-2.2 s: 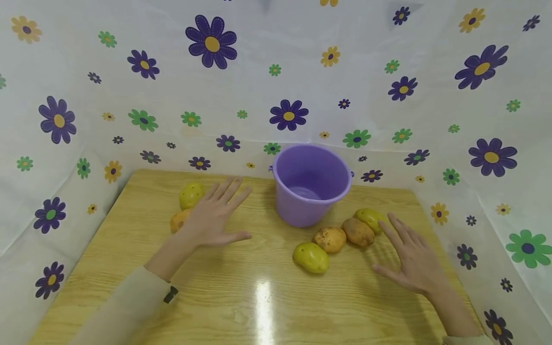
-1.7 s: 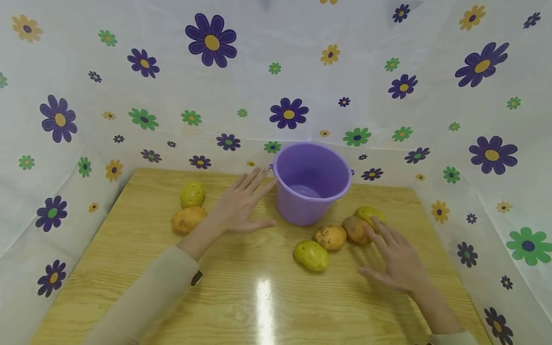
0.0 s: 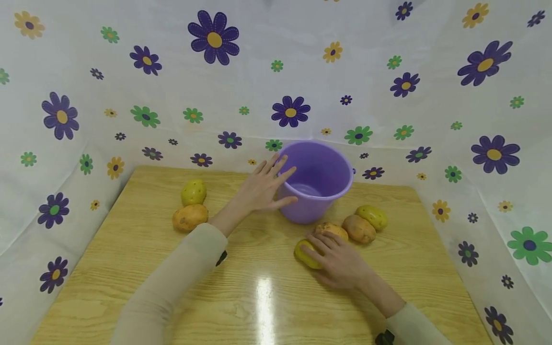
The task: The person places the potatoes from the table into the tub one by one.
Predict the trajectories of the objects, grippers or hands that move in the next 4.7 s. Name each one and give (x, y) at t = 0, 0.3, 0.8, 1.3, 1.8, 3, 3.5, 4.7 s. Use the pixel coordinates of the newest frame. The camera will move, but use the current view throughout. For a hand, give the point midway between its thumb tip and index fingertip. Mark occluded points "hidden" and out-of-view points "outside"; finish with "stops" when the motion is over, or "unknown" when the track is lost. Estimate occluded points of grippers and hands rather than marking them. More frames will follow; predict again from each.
yellow-green potato: (310, 254) (310, 254) (310, 254) (319, 254) (329, 243) (338, 191) (332, 177) (323, 169)
right hand: (307, 257) (304, 256) (305, 256) (313, 258) (324, 244) (330, 193) (324, 180) (316, 170)

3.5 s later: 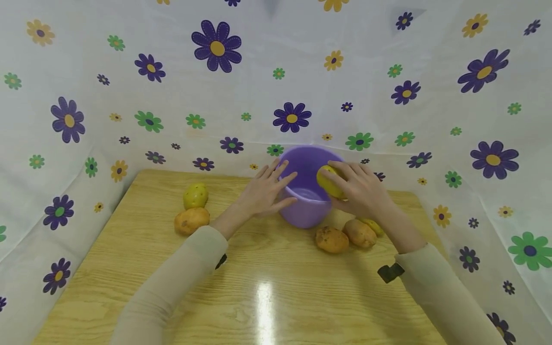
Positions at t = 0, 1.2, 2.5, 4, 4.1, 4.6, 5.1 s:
yellow-green potato: (332, 182) (324, 174) hidden hidden hidden hidden hidden
right hand: (324, 185) (317, 175) (328, 184) (337, 236) (335, 238) (326, 244) (322, 244)

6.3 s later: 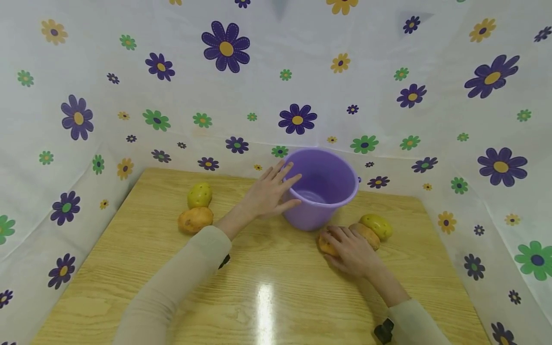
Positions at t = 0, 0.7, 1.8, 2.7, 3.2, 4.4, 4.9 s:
orange potato with dark spots: (332, 243) (329, 247) (325, 247) (325, 224) (326, 204) (320, 180) (319, 177)
right hand: (323, 242) (321, 247) (316, 246) (316, 223) (316, 205) (311, 181) (311, 177)

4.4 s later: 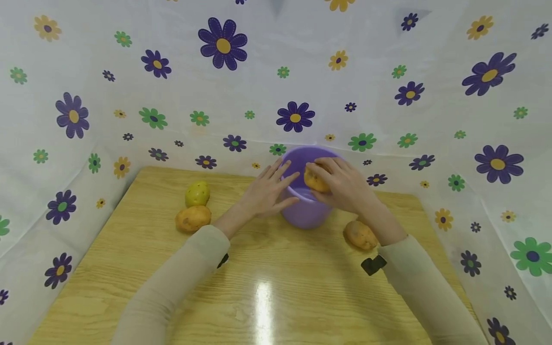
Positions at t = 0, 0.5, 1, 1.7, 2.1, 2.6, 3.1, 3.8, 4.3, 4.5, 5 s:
orange potato with dark spots: (318, 178) (317, 175) (314, 178) (310, 184) (307, 190) stops
right hand: (309, 179) (309, 176) (306, 178) (305, 178) (307, 177) (312, 181) (318, 193) (334, 213) (343, 223) (345, 226) (348, 230)

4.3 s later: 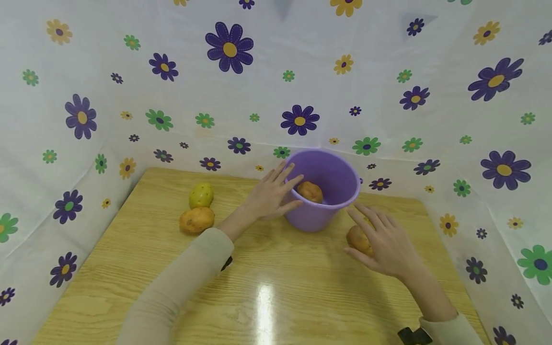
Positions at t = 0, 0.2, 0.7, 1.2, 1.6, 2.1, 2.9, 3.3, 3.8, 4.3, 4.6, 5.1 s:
right hand: (347, 226) (349, 229) (352, 234) (353, 236) (355, 237) (356, 238) (356, 238) (357, 237) (355, 238) (351, 239) (348, 239) (346, 236)

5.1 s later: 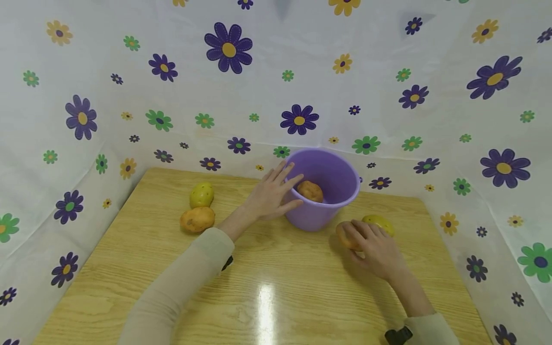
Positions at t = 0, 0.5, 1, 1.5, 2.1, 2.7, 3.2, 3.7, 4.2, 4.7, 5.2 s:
brown potato: (350, 236) (344, 236) (334, 234) (330, 226) (330, 211) (329, 190) (327, 179) (328, 175) (327, 173) (324, 177) (327, 195)
right hand: (346, 235) (338, 236) (330, 233) (327, 226) (327, 212) (326, 193) (324, 182) (325, 176) (323, 175) stops

